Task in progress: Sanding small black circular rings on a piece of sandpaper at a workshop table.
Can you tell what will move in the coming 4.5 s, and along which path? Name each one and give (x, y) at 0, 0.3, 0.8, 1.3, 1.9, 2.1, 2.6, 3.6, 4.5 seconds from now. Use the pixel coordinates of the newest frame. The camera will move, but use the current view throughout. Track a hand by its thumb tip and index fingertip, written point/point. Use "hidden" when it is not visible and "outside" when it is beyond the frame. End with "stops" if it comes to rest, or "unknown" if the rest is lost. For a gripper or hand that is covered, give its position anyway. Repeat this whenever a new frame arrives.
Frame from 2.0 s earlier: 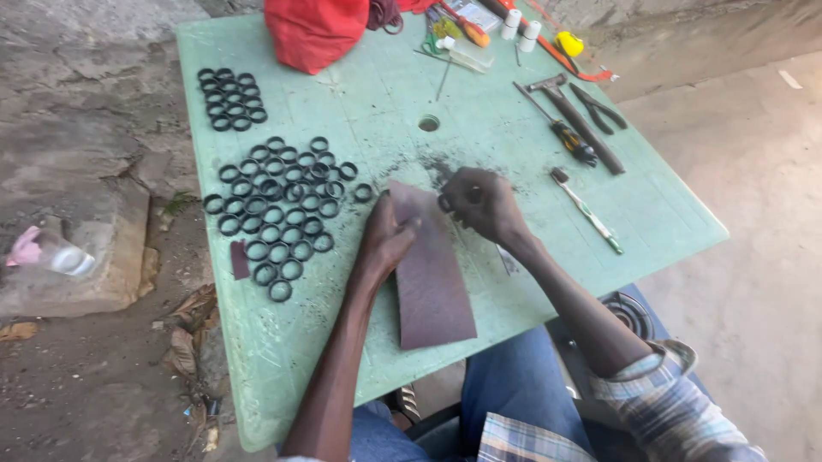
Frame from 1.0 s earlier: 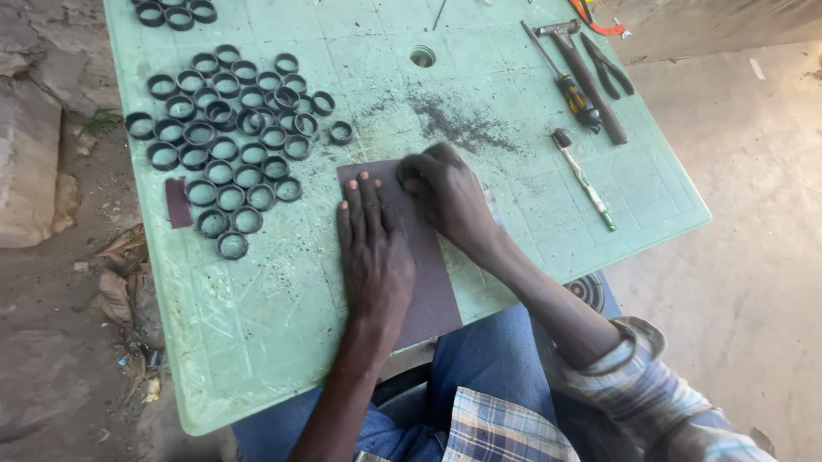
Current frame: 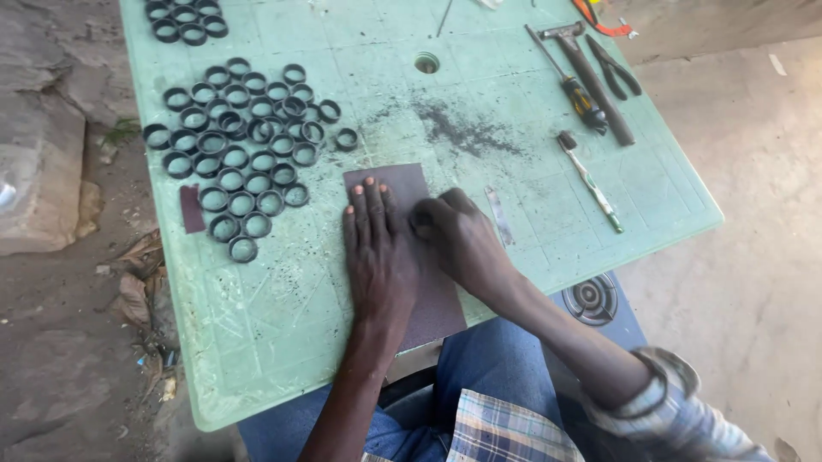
small black ring: (423, 221) (413, 174) (421, 212) (426, 226) (412, 187) (429, 223) (415, 180) (439, 205) (470, 188)
left hand: (398, 232)/(379, 185) (394, 228)/(378, 183) (394, 238)/(378, 191) (396, 232)/(378, 188) (398, 234)/(376, 186) (398, 231)/(380, 187) (397, 237)/(384, 189) (406, 233)/(388, 185) (427, 214)/(421, 156)
right hand: (424, 229)/(418, 213) (413, 176)/(412, 160) (422, 218)/(420, 203) (419, 229)/(426, 217) (411, 192)/(420, 181) (432, 221)/(428, 212) (419, 185)/(418, 177) (429, 226)/(435, 195) (462, 199)/(464, 176)

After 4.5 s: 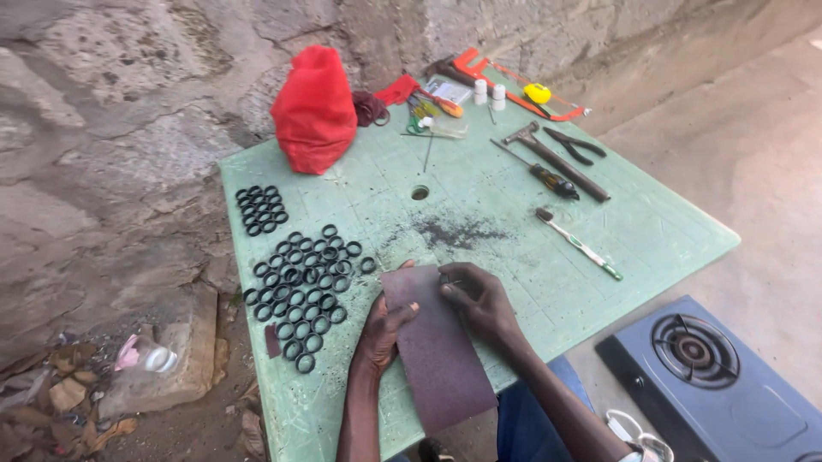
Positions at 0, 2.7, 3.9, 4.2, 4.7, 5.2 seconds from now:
maroon sandpaper sheet: (434, 349) hidden (420, 338) stops
small black ring: (448, 281) hidden (408, 299) (414, 303) (407, 285) (407, 281)
right hand: (444, 292)/(442, 273) (421, 303)/(415, 289) (411, 307)/(404, 292) (416, 306)/(410, 292) (410, 294)/(404, 279) (409, 288)/(402, 272)

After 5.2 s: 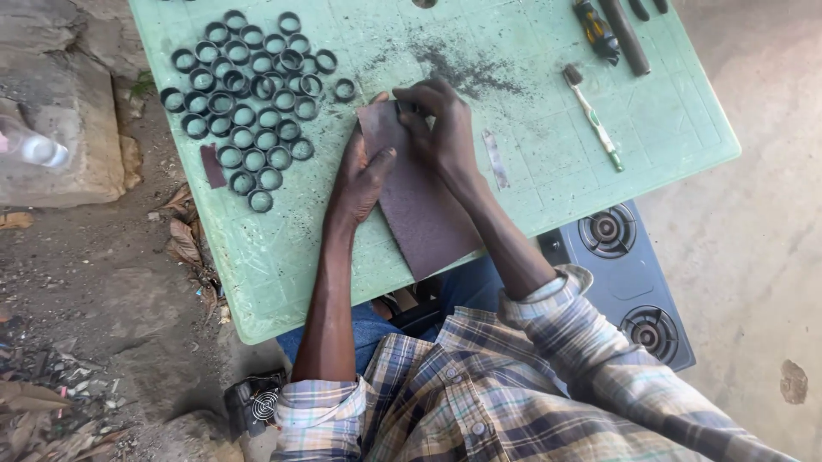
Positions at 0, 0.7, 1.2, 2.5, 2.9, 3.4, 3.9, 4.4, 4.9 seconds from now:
small black ring: (403, 110) (404, 139) (399, 131) (412, 108) hidden hidden hidden hidden (408, 129)
right hand: (404, 121)/(399, 96) (411, 138)/(410, 112) (408, 137)/(404, 112) (407, 120)/(421, 109) (398, 114)/(415, 123) (398, 119)/(417, 122) (398, 121)/(409, 120) (408, 135)/(412, 121) (412, 140)/(407, 118)

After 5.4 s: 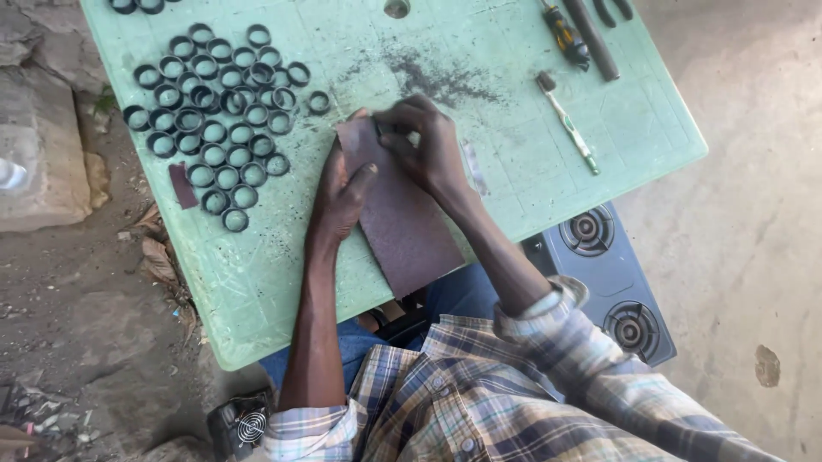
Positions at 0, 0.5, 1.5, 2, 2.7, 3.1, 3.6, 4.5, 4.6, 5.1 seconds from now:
small black ring: (383, 131) (375, 135) (366, 124) (363, 126) (375, 120) (351, 157) (385, 133) (372, 146) (374, 139) (383, 138)
left hand: (371, 171)/(360, 110) (358, 163)/(343, 116) (360, 154)/(354, 107) (373, 162)/(356, 106) (371, 162)/(358, 111) (373, 160)/(359, 109) (365, 169)/(359, 111) (373, 159)/(357, 111) (371, 162)/(358, 113) (370, 154)/(322, 109)
right hand: (384, 144)/(377, 120) (377, 151)/(371, 124) (368, 137)/(373, 115) (366, 139)/(370, 118) (369, 149)/(375, 125) (365, 149)/(367, 123) (391, 139)/(380, 115) (373, 152)/(379, 142) (379, 153)/(384, 145) (385, 149)/(392, 131)

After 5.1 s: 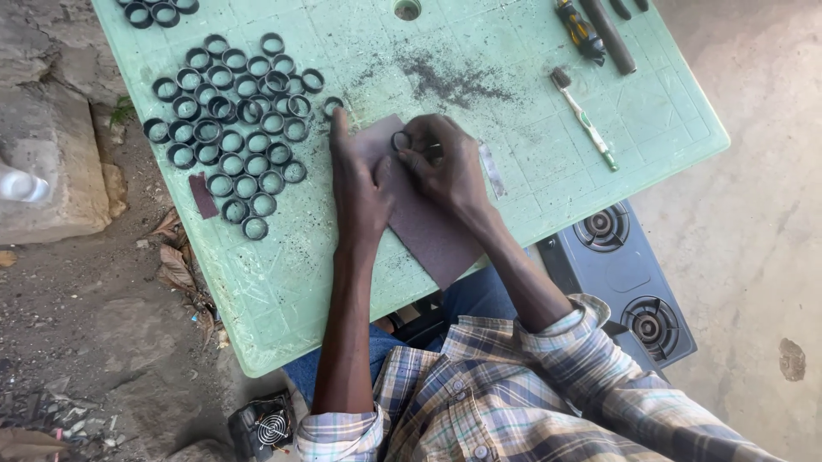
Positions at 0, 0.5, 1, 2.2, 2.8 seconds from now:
small black ring: (401, 141) (417, 147) (420, 153) (425, 133) (432, 149)
left hand: (388, 157)/(341, 112) (391, 159)/(364, 120) (384, 161)/(377, 116) (396, 159)/(385, 121) (402, 168)/(391, 122)
right hand: (402, 152)/(410, 134) (416, 162)/(417, 138) (422, 161)/(424, 146) (434, 128)/(437, 131) (434, 144)/(438, 146)

